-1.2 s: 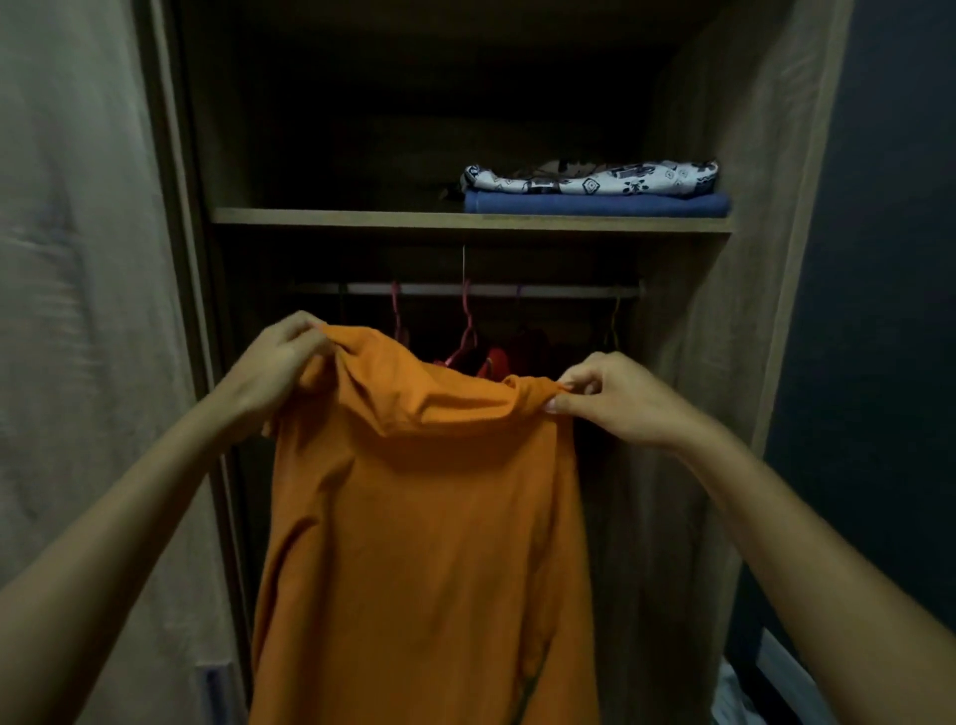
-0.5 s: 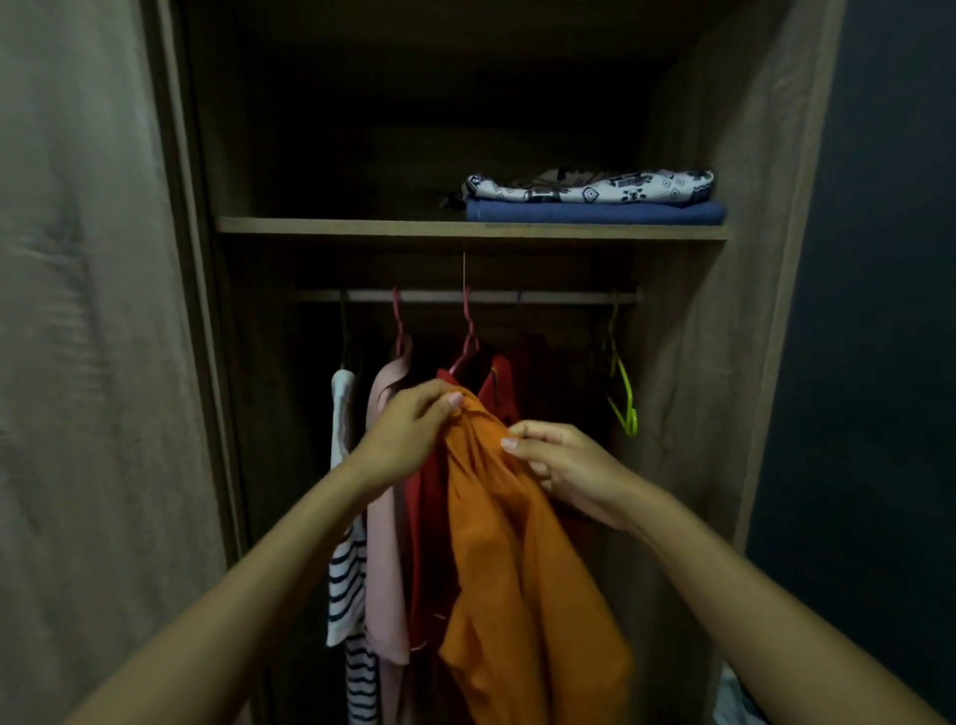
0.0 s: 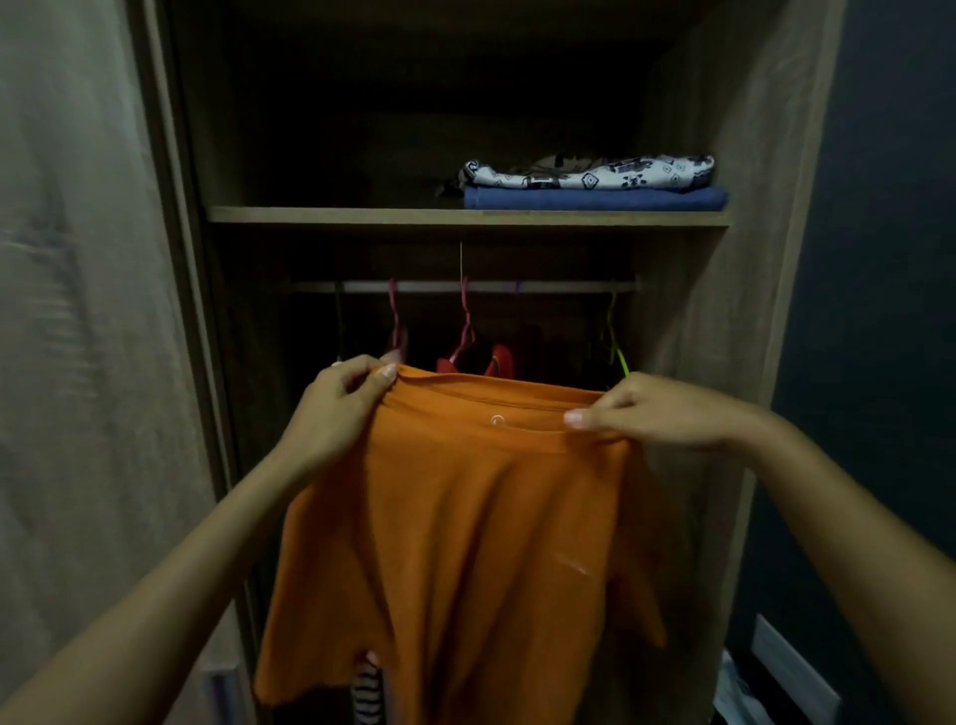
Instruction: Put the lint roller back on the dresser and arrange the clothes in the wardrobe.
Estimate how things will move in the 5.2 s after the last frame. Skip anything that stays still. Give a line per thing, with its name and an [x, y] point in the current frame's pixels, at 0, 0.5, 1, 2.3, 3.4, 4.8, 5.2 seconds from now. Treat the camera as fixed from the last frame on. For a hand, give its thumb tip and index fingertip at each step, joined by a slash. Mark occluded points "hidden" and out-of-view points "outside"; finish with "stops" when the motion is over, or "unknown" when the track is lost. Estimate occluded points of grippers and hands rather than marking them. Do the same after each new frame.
orange t-shirt: [471, 538] [404, 557] [387, 459] [384, 495] [272, 643] [440, 623] [555, 581]
lime green plastic hanger: [618, 353] [618, 353] [618, 369] [526, 335] [409, 473] [490, 428] [600, 392]
left hand: [392, 361]/[404, 382] [394, 335]/[407, 341] [426, 318]/[437, 319] [398, 329]/[399, 341] [177, 416]/[202, 428] [376, 484]/[374, 515] [549, 476]/[574, 464]
right hand: [558, 423]/[593, 458] [526, 468]/[535, 469] [599, 339]/[624, 340] [552, 298]/[548, 320] [465, 447]/[454, 471] [488, 416]/[511, 423] [557, 436]/[568, 456]

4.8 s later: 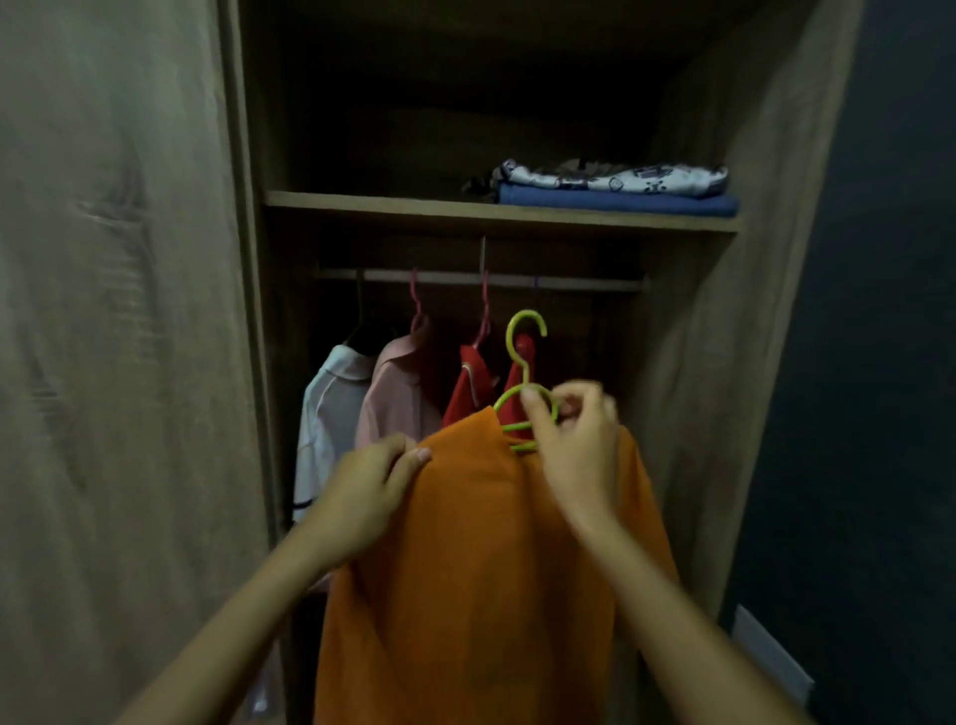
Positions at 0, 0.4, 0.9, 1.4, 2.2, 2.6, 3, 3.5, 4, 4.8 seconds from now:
orange t-shirt: [478, 576] [577, 544] [621, 462] [570, 456] [582, 477] stops
lime green plastic hanger: [526, 404] [620, 377] [605, 318] [578, 326] [583, 320] [583, 320] [583, 320] [583, 320] [583, 320] hidden
wooden sliding wardrobe door: [127, 359] [127, 359] [127, 359] [127, 359] [127, 359] [127, 359] outside [38, 371] [177, 362] [496, 353]
left hand: [427, 448]/[424, 476] [580, 446]/[600, 437] [536, 374]/[521, 330] [517, 404]/[524, 341] [521, 417]/[521, 355] [263, 380]/[244, 322] [191, 383]/[180, 324] [231, 382]/[214, 323] [347, 384]/[335, 327] [613, 407]/[604, 336]
right hand: [528, 391]/[545, 399] [580, 415]/[593, 432] [611, 349]/[602, 357] [586, 351]/[579, 356] [588, 408]/[624, 368] [367, 443]/[418, 404] [201, 480]/[257, 430] [237, 479]/[290, 433] [352, 480]/[403, 450] [542, 494]/[596, 451]

